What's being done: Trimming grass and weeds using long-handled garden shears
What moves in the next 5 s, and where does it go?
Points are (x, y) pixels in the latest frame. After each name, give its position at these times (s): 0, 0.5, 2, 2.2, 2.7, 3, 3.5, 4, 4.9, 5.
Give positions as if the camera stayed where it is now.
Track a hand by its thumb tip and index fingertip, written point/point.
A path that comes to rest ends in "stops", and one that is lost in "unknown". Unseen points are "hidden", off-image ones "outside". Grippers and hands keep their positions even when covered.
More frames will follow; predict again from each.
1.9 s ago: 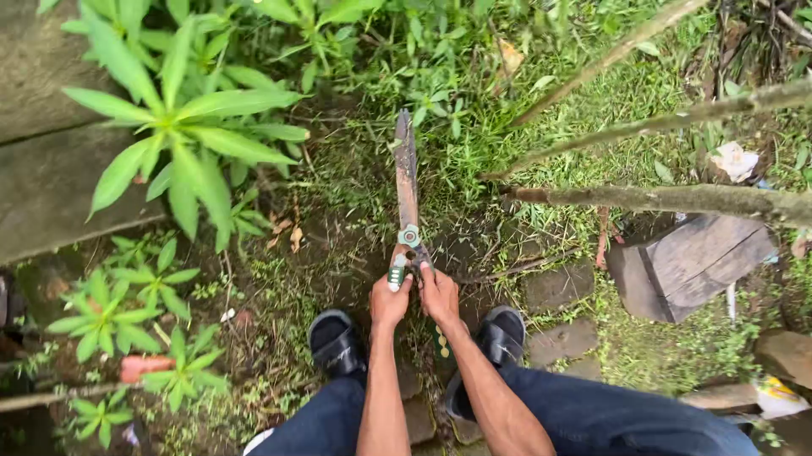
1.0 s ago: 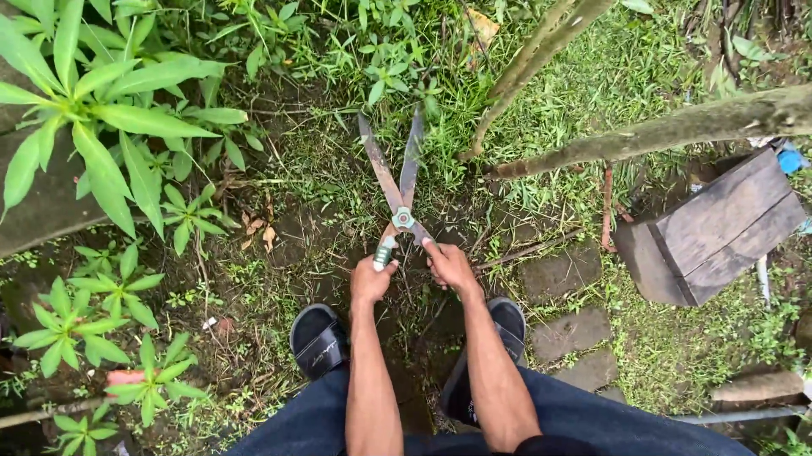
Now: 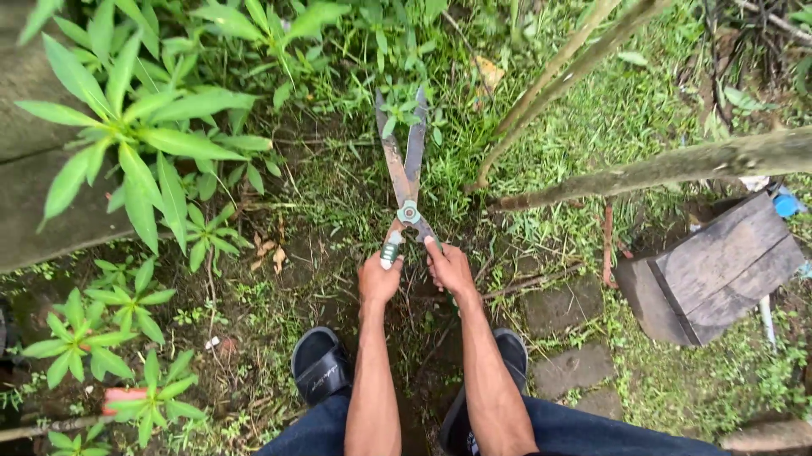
green-handled garden shears: (409, 213) (405, 189) (390, 199) (398, 216) (398, 230) (402, 232) (397, 235) (409, 239) (414, 237) (405, 227)
left hand: (402, 262)/(396, 263) (401, 242)/(399, 242) (396, 251)/(391, 255) (394, 261)/(388, 265) (403, 276)/(399, 279) (400, 277)/(394, 277) (399, 278)/(398, 282) (396, 282)/(390, 280) (405, 279)/(401, 281) (412, 274)/(409, 279)
right hand: (429, 239)/(429, 264) (426, 222)/(418, 246) (409, 230)/(405, 253) (418, 243)/(419, 266) (413, 262)/(412, 283) (421, 261)/(418, 282) (410, 262)/(410, 285) (433, 263)/(436, 283) (436, 259)/(443, 280) (420, 256)/(418, 277)

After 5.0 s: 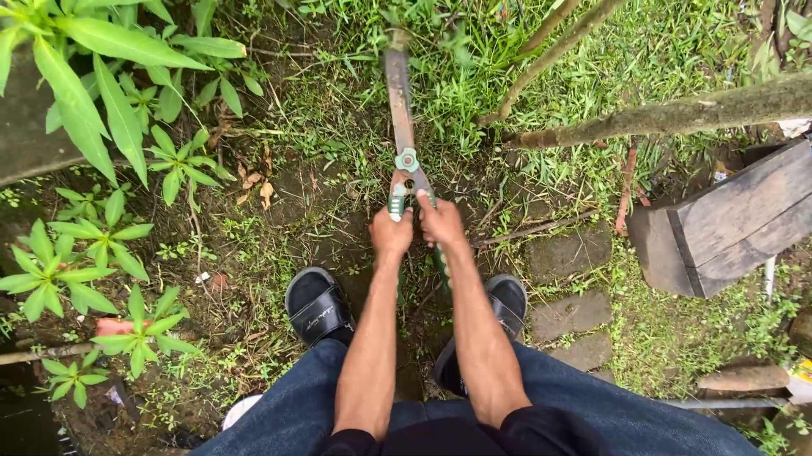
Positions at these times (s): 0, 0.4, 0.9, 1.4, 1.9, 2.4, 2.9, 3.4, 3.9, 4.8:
green-handled garden shears: (407, 161) (405, 152) (406, 186) (403, 172) (396, 167) (400, 169) (383, 163) (347, 175) (327, 191) (376, 166)
left hand: (412, 214)/(409, 219) (407, 205)/(403, 215) (389, 233)/(384, 236) (399, 224)/(395, 224) (399, 219)/(394, 223) (392, 222)/(389, 222) (390, 218)/(386, 218) (361, 224)/(362, 229) (351, 235)/(353, 244) (385, 217)/(384, 220)
right hand: (423, 195)/(419, 218) (418, 186)/(418, 212) (433, 209)/(441, 230) (420, 205)/(421, 227) (411, 203)/(411, 225) (421, 203)/(418, 226) (403, 198)/(405, 221) (371, 203)/(375, 227) (353, 216)/(363, 237) (396, 197)/(395, 219)

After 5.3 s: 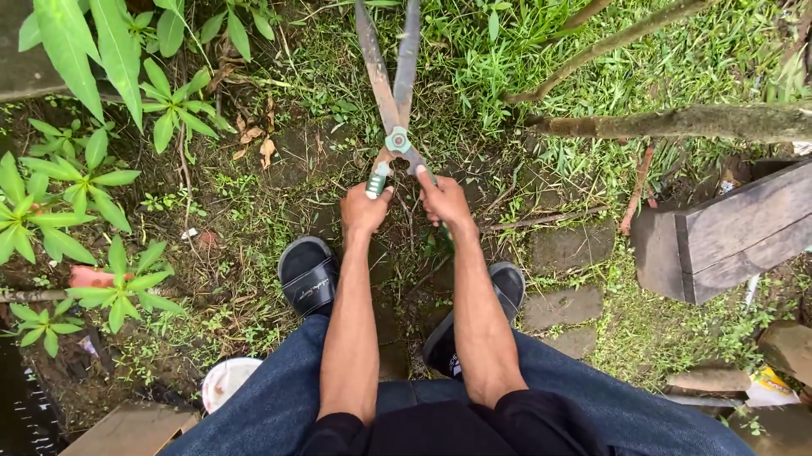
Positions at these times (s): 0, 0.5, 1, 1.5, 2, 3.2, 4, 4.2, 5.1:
green-handled garden shears: (398, 141) (390, 130) (404, 142) (395, 125) (403, 153) (394, 127) (398, 120) (403, 130) (420, 137)
left hand: (388, 193)/(383, 196) (391, 184)/(389, 188) (389, 193)/(382, 191) (396, 184)/(393, 187) (395, 206)/(390, 207) (387, 182)/(382, 185) (406, 167)/(403, 182) (402, 179)/(396, 189) (419, 184)/(418, 200)
right hand: (423, 171)/(422, 199) (413, 163)/(403, 192) (428, 168)/(431, 199) (415, 161)/(410, 191) (428, 180)/(432, 209) (417, 155)/(420, 184) (415, 150)/(415, 179) (425, 157)/(427, 188) (433, 174)/(430, 202)

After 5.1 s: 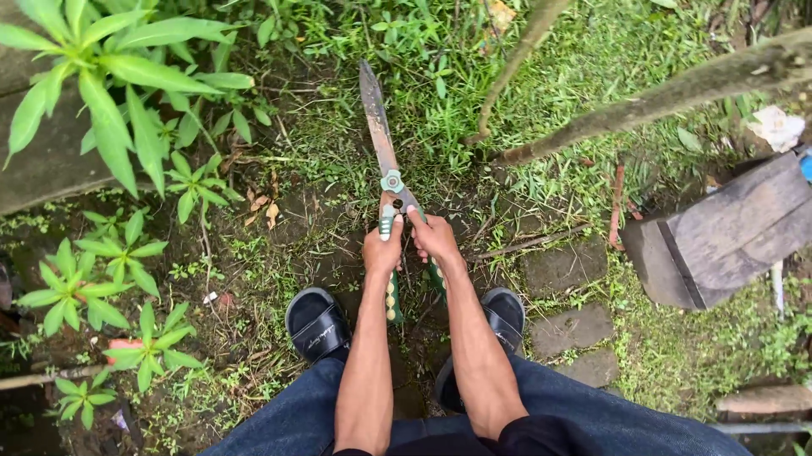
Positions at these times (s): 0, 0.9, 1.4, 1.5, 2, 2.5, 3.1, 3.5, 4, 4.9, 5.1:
green-handled garden shears: (392, 182) (413, 184) (419, 193) (414, 181) (415, 187) (409, 178) (387, 193) (367, 189) (373, 193) (364, 172) (364, 161)
left hand: (398, 221)/(399, 236) (405, 220)/(403, 232) (398, 226)/(393, 234) (408, 219)/(406, 230) (403, 222)/(398, 236) (405, 212)/(399, 229) (379, 233)/(380, 243) (375, 226)/(382, 240) (377, 232)/(381, 245) (375, 203)/(382, 225) (376, 195)/(385, 218)
right hand: (409, 211)/(411, 236) (424, 216)/(418, 240) (443, 220)/(440, 243) (424, 212)/(416, 235) (433, 215)/(427, 240) (419, 209)/(413, 234) (414, 215)/(418, 238) (387, 214)/(393, 238) (393, 217)/(396, 241) (380, 200)/(393, 223) (391, 191)/(398, 214)

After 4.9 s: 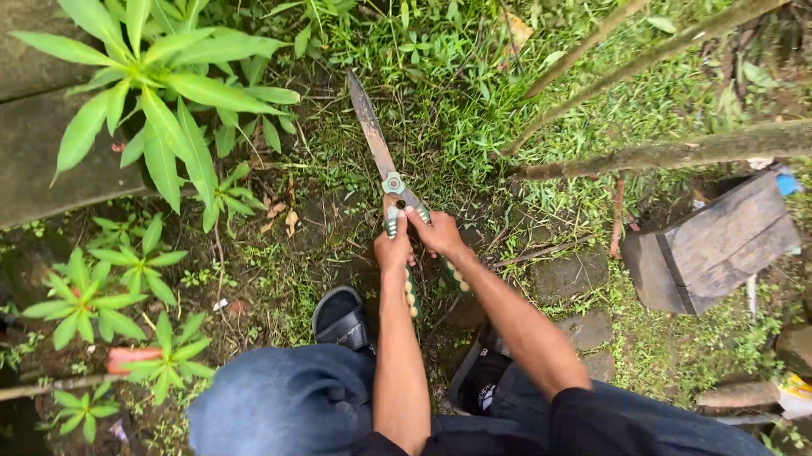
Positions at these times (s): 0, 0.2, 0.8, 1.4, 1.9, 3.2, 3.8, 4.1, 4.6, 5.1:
left hand: (403, 216)/(409, 237) (406, 209)/(414, 231) (397, 212)/(409, 233) (397, 226)/(406, 243) (399, 223)/(409, 237) (398, 224)/(403, 239) (391, 229)/(397, 243) (397, 217)/(408, 231) (399, 233)/(402, 245) (410, 230)/(416, 242)
right hand: (409, 212)/(420, 235) (422, 205)/(428, 228) (413, 201)/(414, 224) (423, 204)/(431, 227) (414, 214)/(421, 234) (432, 203)/(438, 224) (431, 204)/(437, 224) (411, 203)/(420, 225) (434, 213)/(441, 232) (424, 214)/(431, 235)

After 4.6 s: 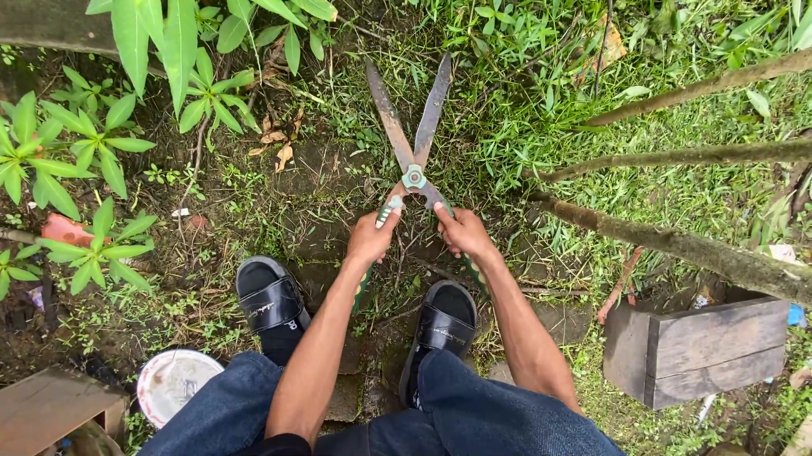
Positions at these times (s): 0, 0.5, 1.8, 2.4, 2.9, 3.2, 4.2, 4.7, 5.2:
right hand: (440, 208)/(439, 231) (429, 206)/(428, 230) (429, 209)/(424, 233) (440, 202)/(437, 226) (428, 207)/(425, 231) (436, 207)/(433, 227) (440, 204)/(439, 228) (428, 201)/(422, 226) (423, 211)/(418, 231)

